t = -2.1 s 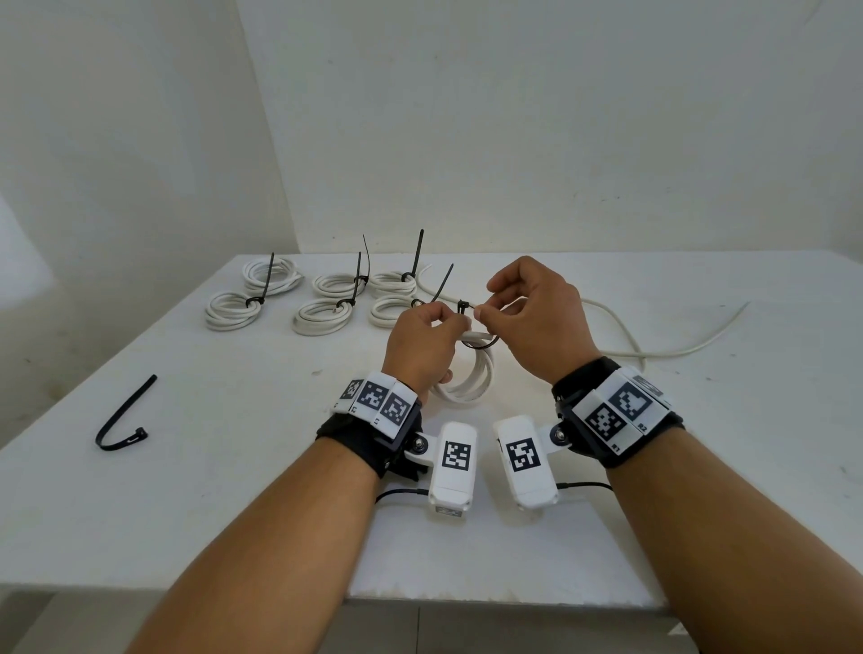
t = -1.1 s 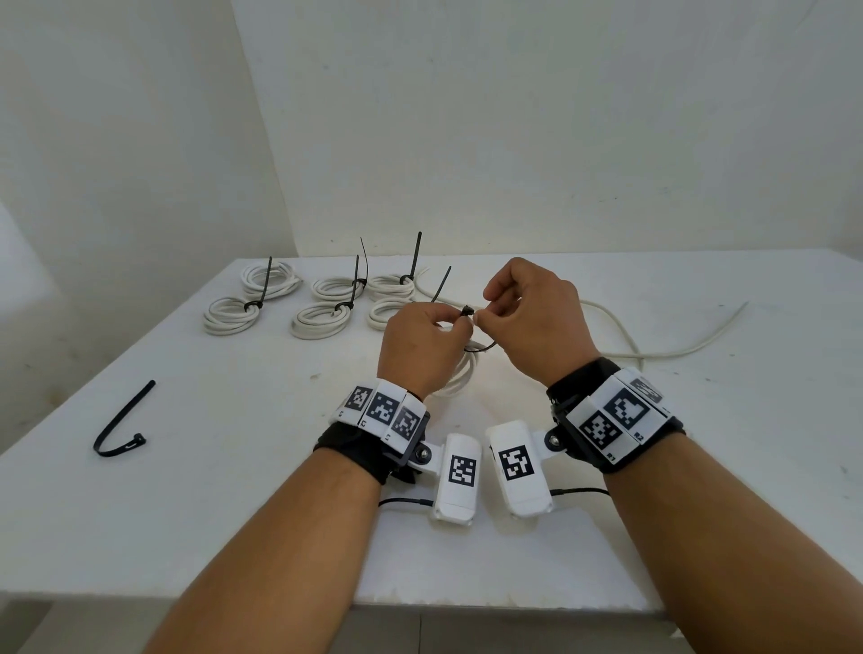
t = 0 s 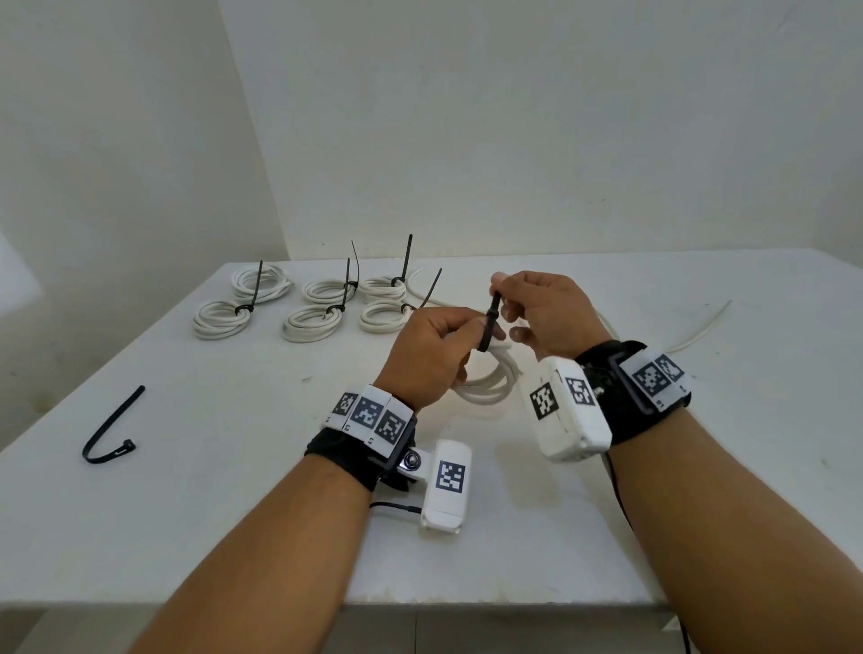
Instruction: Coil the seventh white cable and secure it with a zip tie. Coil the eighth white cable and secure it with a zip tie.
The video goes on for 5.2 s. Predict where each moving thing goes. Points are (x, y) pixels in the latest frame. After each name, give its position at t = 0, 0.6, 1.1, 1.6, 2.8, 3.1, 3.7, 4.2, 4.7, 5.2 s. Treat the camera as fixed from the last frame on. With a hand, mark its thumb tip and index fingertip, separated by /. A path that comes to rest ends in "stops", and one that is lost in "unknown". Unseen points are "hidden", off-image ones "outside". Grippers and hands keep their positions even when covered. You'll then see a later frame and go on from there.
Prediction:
white cable: (488, 375) (487, 371) (494, 375) (478, 380) hidden hidden hidden (191, 362) stops
black zip tie: (491, 324) (482, 312) (500, 309) (497, 311) (260, 293) (238, 313) (235, 323) (233, 332) stops
white cable: (688, 340) (688, 340) (688, 340) (688, 340) (688, 340) (688, 340) (688, 340) (592, 313) (476, 304) (550, 319)
left hand: (477, 318)/(499, 335) (468, 303)/(482, 318) (497, 330)/(490, 310) (495, 339)/(507, 317) (255, 313)/(260, 281) (232, 340)/(232, 326) (260, 365)/(246, 352) (334, 397)/(297, 348) (330, 411)/(301, 355) (402, 285)/(406, 269)
right hand: (493, 276)/(492, 300) (481, 279)/(477, 313) (496, 283)/(494, 311) (493, 289)/(495, 317) (387, 399)/(417, 379) (395, 416)/(419, 376) (402, 383)/(435, 373) (450, 325)/(456, 316) (499, 304)/(496, 297) (543, 226)/(555, 249)

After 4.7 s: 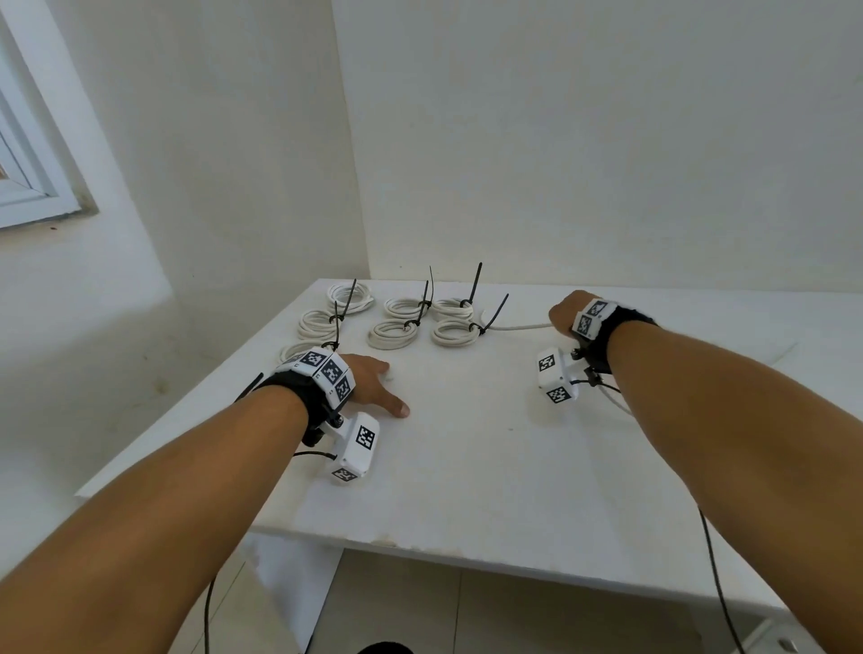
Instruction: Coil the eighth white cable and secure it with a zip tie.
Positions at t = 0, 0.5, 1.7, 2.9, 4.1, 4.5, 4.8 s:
white cable: (539, 326) (602, 340) (654, 347) (659, 363) (564, 336) (547, 313) (542, 300)
left hand: (407, 407)/(383, 359) (477, 306)/(481, 293) (505, 294)/(528, 311) (507, 258)/(513, 300) (535, 329)/(518, 376) (511, 290)/(499, 340) (495, 262)/(495, 316)
right hand: (559, 328)/(556, 322) (603, 263)/(614, 283) (504, 374)/(501, 390) (523, 320)/(524, 358) (543, 342)/(554, 339) (564, 316)/(551, 337) (557, 315)/(546, 333)

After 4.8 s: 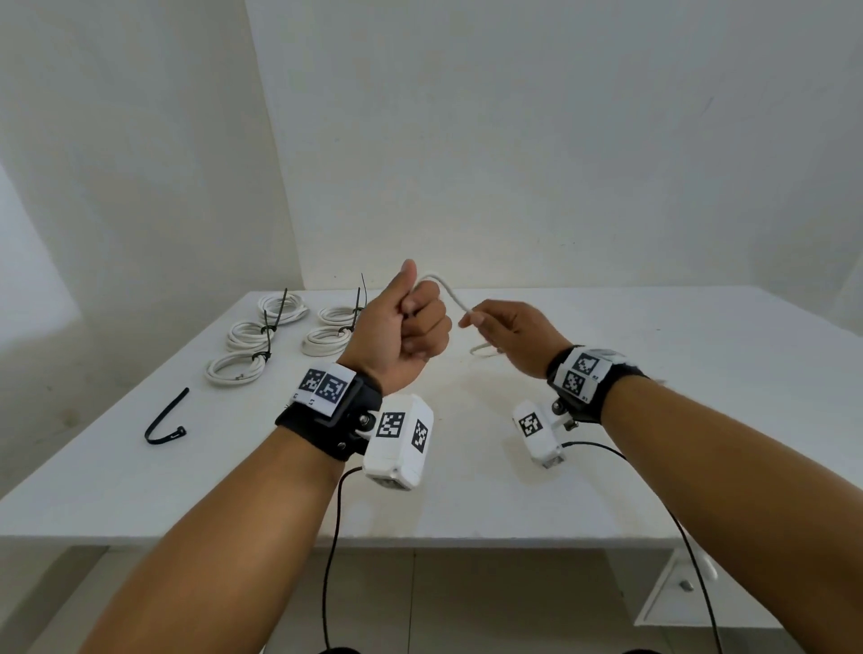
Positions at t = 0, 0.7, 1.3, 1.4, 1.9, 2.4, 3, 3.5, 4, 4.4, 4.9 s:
white cable: (452, 294) (426, 292) (479, 364) (478, 367) (474, 344) (463, 306) (450, 330) (438, 273) (454, 346) (463, 331) (443, 320)
left hand: (409, 262)/(410, 310) (461, 295)/(454, 326) (457, 326)/(433, 360) (464, 339)/(427, 354) (441, 340)/(408, 359) (424, 321)/(400, 362) (423, 256)/(437, 284) (468, 278)/(452, 307) (446, 326)/(427, 353) (463, 329)/(427, 347) (430, 296)/(415, 333)
right hand: (474, 310)/(465, 327) (447, 367)/(455, 375) (471, 332)/(489, 331) (472, 335)/(497, 332) (496, 346)/(506, 358) (508, 296)/(509, 307) (463, 340)/(470, 355) (462, 340)/(466, 353) (464, 345)/(477, 356) (464, 321)/(493, 339) (481, 331)/(475, 351)

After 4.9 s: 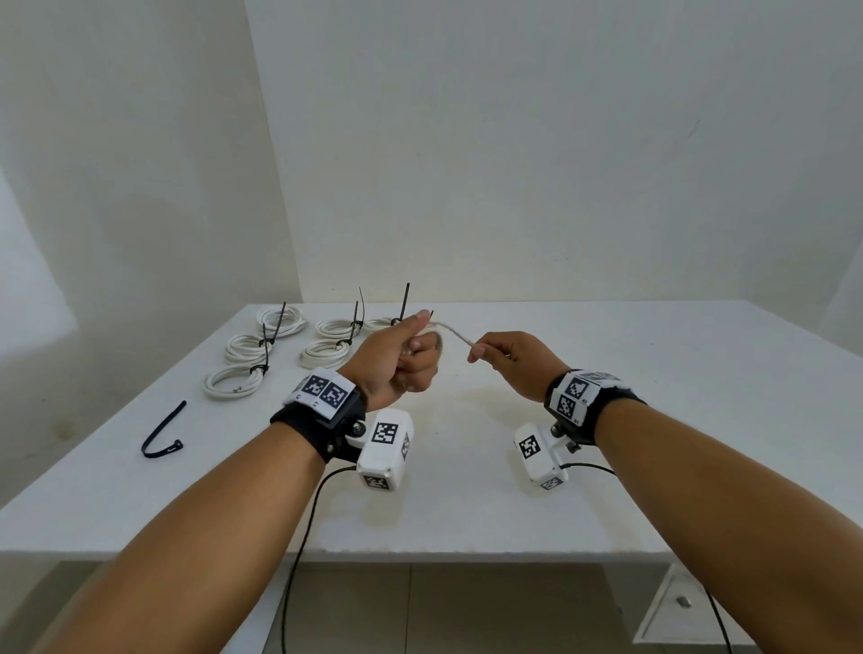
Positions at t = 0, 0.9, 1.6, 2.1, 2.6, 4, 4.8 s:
white cable: (440, 334) (424, 342) (448, 350) (432, 352) (400, 361) (82, 425) (408, 369)
black zip tie: (160, 429) (160, 429) (160, 429) (160, 429) (160, 429) (146, 443) (451, 342)
left hand: (426, 311)/(411, 347) (436, 368)/(445, 378) (436, 307)/(431, 347) (400, 299)/(413, 352) (377, 326)/(406, 339) (49, 402)/(38, 412) (393, 336)/(384, 340)
right hand: (477, 345)/(471, 364) (446, 378)/(441, 377) (465, 323)/(453, 321) (445, 325)/(427, 319) (407, 341)/(400, 333) (173, 431)/(187, 437) (459, 344)/(457, 347)

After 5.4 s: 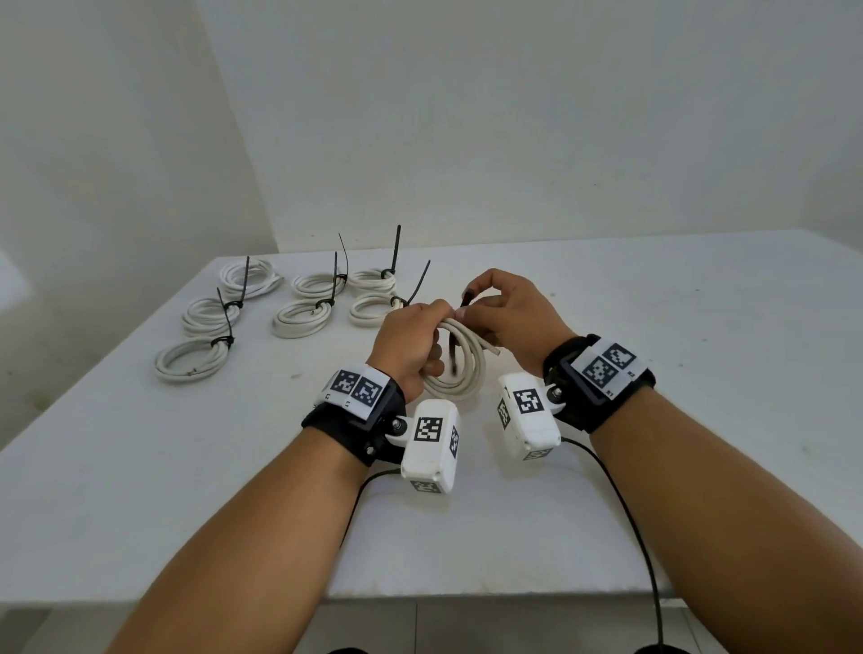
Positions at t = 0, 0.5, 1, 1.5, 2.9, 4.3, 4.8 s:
white cable: (457, 360) (453, 366) (433, 342) (446, 371) (438, 363) (449, 363) (456, 358)
black zip tie: (458, 330) (447, 347) (412, 329) (446, 328) (450, 328) (465, 328) (463, 310)
left hand: (449, 315)/(437, 324) (450, 323)/(427, 331) (411, 312)/(404, 322) (448, 313)/(439, 333) (441, 309)/(434, 323) (462, 314)/(464, 322) (446, 304)/(459, 314)
right hand: (458, 313)/(468, 305) (454, 310)/(459, 306) (436, 393)/(417, 360) (456, 299)/(452, 298) (459, 308)/(454, 309) (467, 285)/(467, 306) (471, 276)/(463, 302)

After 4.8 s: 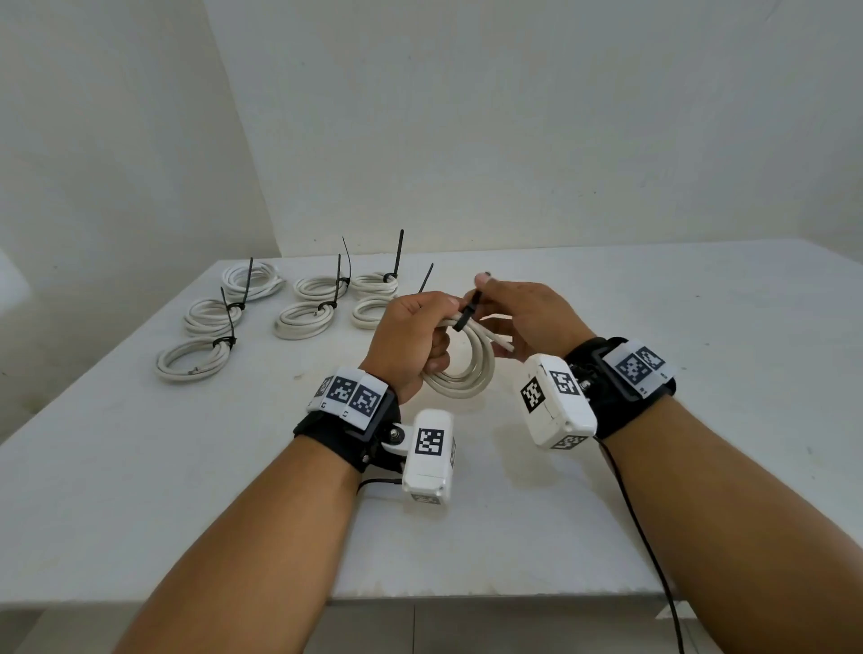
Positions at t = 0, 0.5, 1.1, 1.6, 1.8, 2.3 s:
white cable: (461, 359) (466, 359) (308, 317) (308, 346) (314, 349) (312, 362)
black zip tie: (469, 309) (482, 297) (302, 274) (319, 315) (326, 321) (327, 318)
left hand: (451, 304)/(464, 315) (466, 301)/(454, 321) (296, 299)/(309, 298) (324, 356)/(312, 331) (322, 367)/(317, 344) (310, 362)/(314, 354)
right hand: (477, 277)/(468, 303) (481, 278)/(474, 302) (478, 351)/(509, 350) (483, 376)/(508, 339) (483, 378)/(508, 339) (486, 384)/(504, 340)

